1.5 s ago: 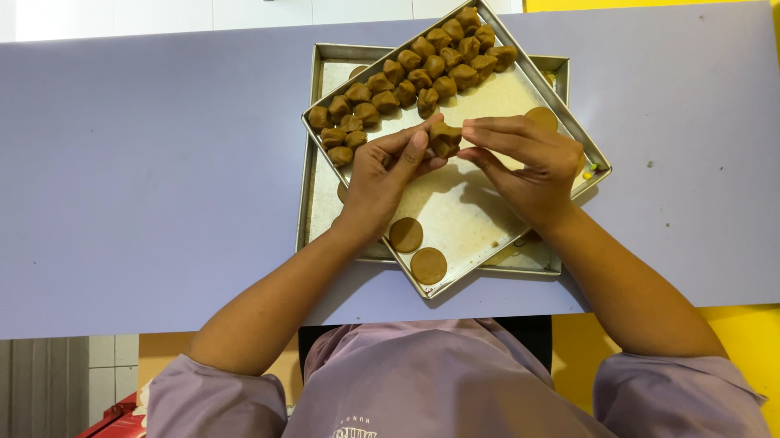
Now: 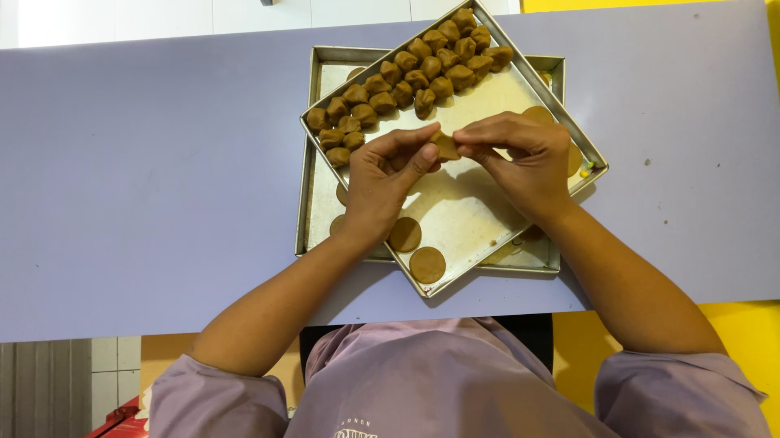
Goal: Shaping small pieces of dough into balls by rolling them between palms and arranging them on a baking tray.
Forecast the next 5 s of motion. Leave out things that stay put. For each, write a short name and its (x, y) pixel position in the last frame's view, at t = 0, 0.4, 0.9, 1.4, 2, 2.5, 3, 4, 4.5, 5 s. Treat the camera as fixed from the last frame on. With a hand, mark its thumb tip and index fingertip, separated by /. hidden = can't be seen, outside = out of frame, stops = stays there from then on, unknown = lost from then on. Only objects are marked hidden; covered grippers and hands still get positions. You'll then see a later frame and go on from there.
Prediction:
small brown dough ball: (446, 147) (450, 153) (450, 151) (449, 126) (431, 145) (433, 152) (432, 154) (440, 160) (448, 168) (436, 157)
left hand: (439, 145)/(437, 123) (443, 155)/(437, 123) (438, 151)/(447, 127) (423, 189)/(441, 113) (423, 151)/(433, 107) (428, 153)/(444, 117) (430, 153)/(446, 118) (438, 158)/(452, 123) (450, 171)/(456, 125) (442, 164)/(436, 114)
right hand: (455, 146)/(457, 134) (447, 164)/(451, 119) (453, 155)/(453, 141) (461, 164)/(446, 105) (463, 170)/(441, 109) (524, 122)/(504, 58) (489, 152)/(514, 62) (477, 147)/(501, 82) (493, 132)/(496, 84) (476, 139)/(495, 91)

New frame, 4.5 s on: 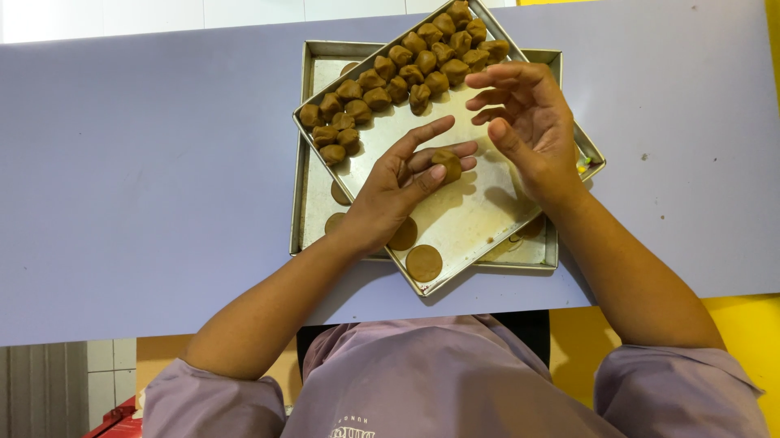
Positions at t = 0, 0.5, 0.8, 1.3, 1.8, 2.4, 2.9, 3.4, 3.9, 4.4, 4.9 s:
small brown dough ball: (445, 165) (432, 155) (435, 158) (439, 145) (443, 132) (445, 120) (437, 116) (420, 132) (427, 132) (433, 131) (440, 131)
left hand: (446, 168)/(453, 121) (438, 162)/(432, 111) (436, 162)/(423, 107) (442, 168)/(427, 117) (433, 167)/(439, 117) (421, 189)/(431, 107) (413, 189)/(419, 97) (410, 189)/(418, 92) (413, 196)/(413, 88) (414, 208)/(428, 100) (415, 203)/(429, 105)
right hand: (491, 129)/(493, 79) (473, 136)/(492, 86) (460, 156)/(474, 95) (437, 168)/(428, 143) (450, 150)/(433, 106) (450, 163)/(442, 101) (450, 165)/(441, 109) (441, 183)/(427, 131) (434, 229)/(415, 147) (441, 215)/(428, 131) (447, 189)/(446, 113)

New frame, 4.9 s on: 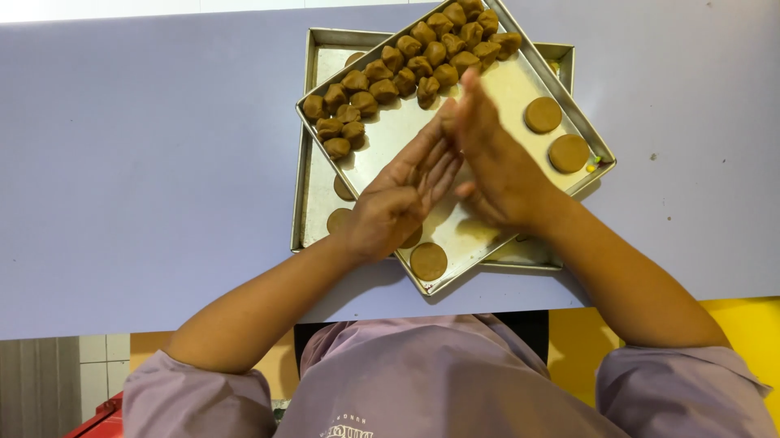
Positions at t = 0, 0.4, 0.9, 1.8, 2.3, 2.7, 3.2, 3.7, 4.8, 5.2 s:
small brown dough ball: (452, 125) hidden hidden (448, 100) (432, 117) (466, 110) (452, 93) (433, 107) (432, 116) (466, 111)
left hand: (424, 200)/(441, 98) (418, 191)/(432, 83) (417, 203)/(435, 91) (413, 186)/(427, 84) (421, 193)/(434, 91) (429, 201)/(440, 105) (418, 191)/(428, 91) (414, 183)/(425, 82) (417, 186)/(429, 85) (424, 199)/(440, 99)
right hand: (458, 186)/(459, 107) (450, 200)/(436, 136) (452, 198)/(437, 137) (459, 180)/(454, 111) (458, 190)/(441, 127) (471, 170)/(469, 97) (468, 169)/(462, 100) (461, 184)/(446, 121) (460, 190)/(443, 128) (471, 167)/(472, 96)

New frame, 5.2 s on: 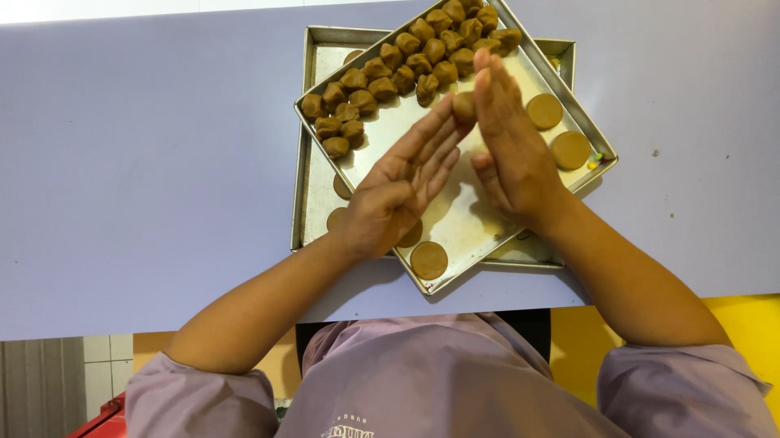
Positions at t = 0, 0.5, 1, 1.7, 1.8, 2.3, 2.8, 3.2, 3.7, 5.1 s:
small brown dough ball: (464, 107) (453, 93) (429, 113) (458, 114) (459, 112) (461, 106) (464, 100) hidden hidden hidden
left hand: (423, 196)/(438, 95) (413, 186)/(429, 85) (412, 179)/(425, 77) (419, 193)/(437, 95) (415, 187)/(433, 87) (417, 194)/(437, 98) (417, 187)/(433, 88) (414, 191)/(434, 89) (415, 193)/(440, 101) (415, 191)/(439, 97)
right hand: (470, 164)/(470, 92) (467, 162)/(464, 94) (453, 182)/(439, 123) (465, 165)/(461, 97) (450, 187)/(436, 129) (461, 166)/(453, 104) (467, 156)/(466, 90) (448, 190)/(431, 131) (463, 180)/(446, 113) (464, 179)/(446, 115)

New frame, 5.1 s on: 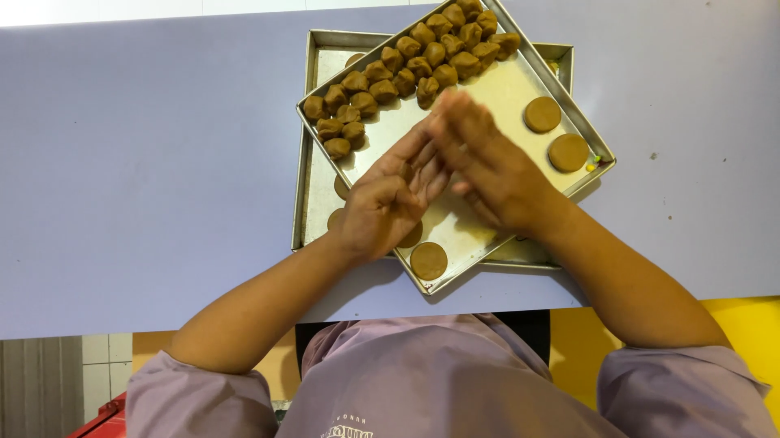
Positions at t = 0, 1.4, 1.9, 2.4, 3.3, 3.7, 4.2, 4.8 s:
small brown dough ball: hidden (457, 117) (454, 98) (430, 122) (434, 101) (440, 114) (443, 95) (452, 100)
left hand: (416, 194)/(440, 102) (419, 196)/(442, 101) (409, 188)/(430, 89) (412, 192)/(434, 94) (403, 180)/(417, 80) (414, 193)/(429, 96) (403, 186)/(416, 82) (411, 189)/(426, 88)
right hand: (464, 182)/(447, 119) (468, 172)/(463, 104) (468, 159)/(465, 96) (456, 182)/(441, 125) (456, 170)/(446, 111) (459, 166)/(453, 103) (461, 162)/(453, 104) (466, 159)/(460, 96)

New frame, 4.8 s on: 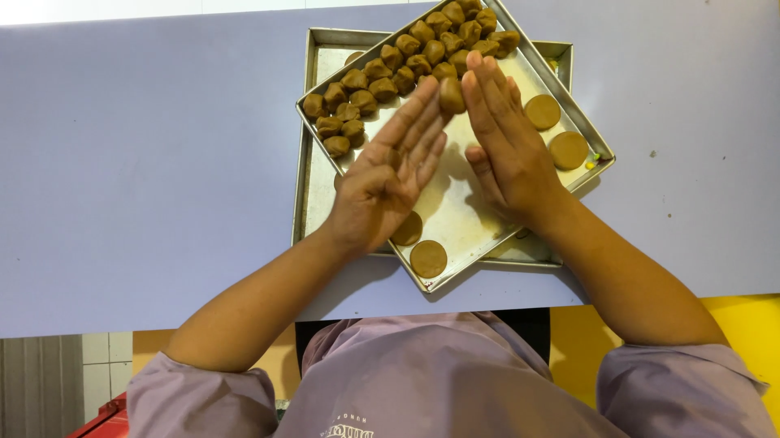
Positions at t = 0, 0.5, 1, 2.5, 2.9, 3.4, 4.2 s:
small brown dough ball: (451, 95) (433, 104) hidden (453, 156) (451, 153) (480, 132) hidden
left hand: (410, 185)/(424, 84) (408, 181)/(422, 78) (418, 195)/(432, 99) (442, 156)/(457, 118) (447, 160)/(453, 111) (438, 154)/(448, 111) (413, 191)/(440, 106)
right hand: (465, 155)/(459, 91) (452, 176)/(436, 122) (450, 183)/(434, 129) (454, 170)/(448, 147) (458, 165)/(445, 130) (471, 142)/(476, 122) (452, 172)/(433, 115)

